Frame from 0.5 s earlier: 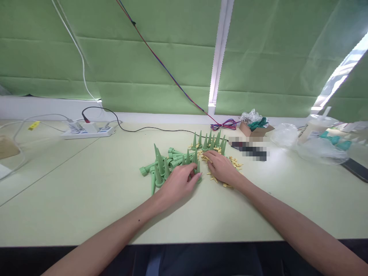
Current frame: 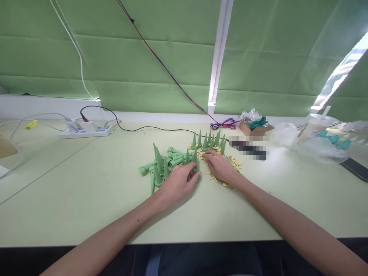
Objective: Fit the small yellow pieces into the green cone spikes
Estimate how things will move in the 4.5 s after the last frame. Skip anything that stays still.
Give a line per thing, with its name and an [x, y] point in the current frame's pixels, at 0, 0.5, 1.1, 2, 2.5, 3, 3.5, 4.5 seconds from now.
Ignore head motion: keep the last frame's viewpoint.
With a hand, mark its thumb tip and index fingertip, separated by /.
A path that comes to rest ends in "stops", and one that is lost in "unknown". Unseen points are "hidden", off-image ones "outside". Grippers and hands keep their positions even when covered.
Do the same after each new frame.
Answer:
small yellow piece: hidden hidden hidden [206, 157] [199, 163] [200, 163] [200, 166] hidden
left hand: [198, 173]/[195, 178] [199, 173]/[196, 176] [198, 169]/[194, 172] [193, 163]/[193, 160] [192, 164]/[195, 165] [193, 163]/[193, 171] [195, 165]/[193, 174] [195, 166]/[195, 160]
right hand: [210, 160]/[202, 157] [208, 159]/[203, 157] [206, 159]/[203, 158] [211, 160]/[205, 157] [206, 166]/[199, 164] [204, 168]/[198, 164] [203, 168]/[197, 167] [210, 160]/[207, 162]

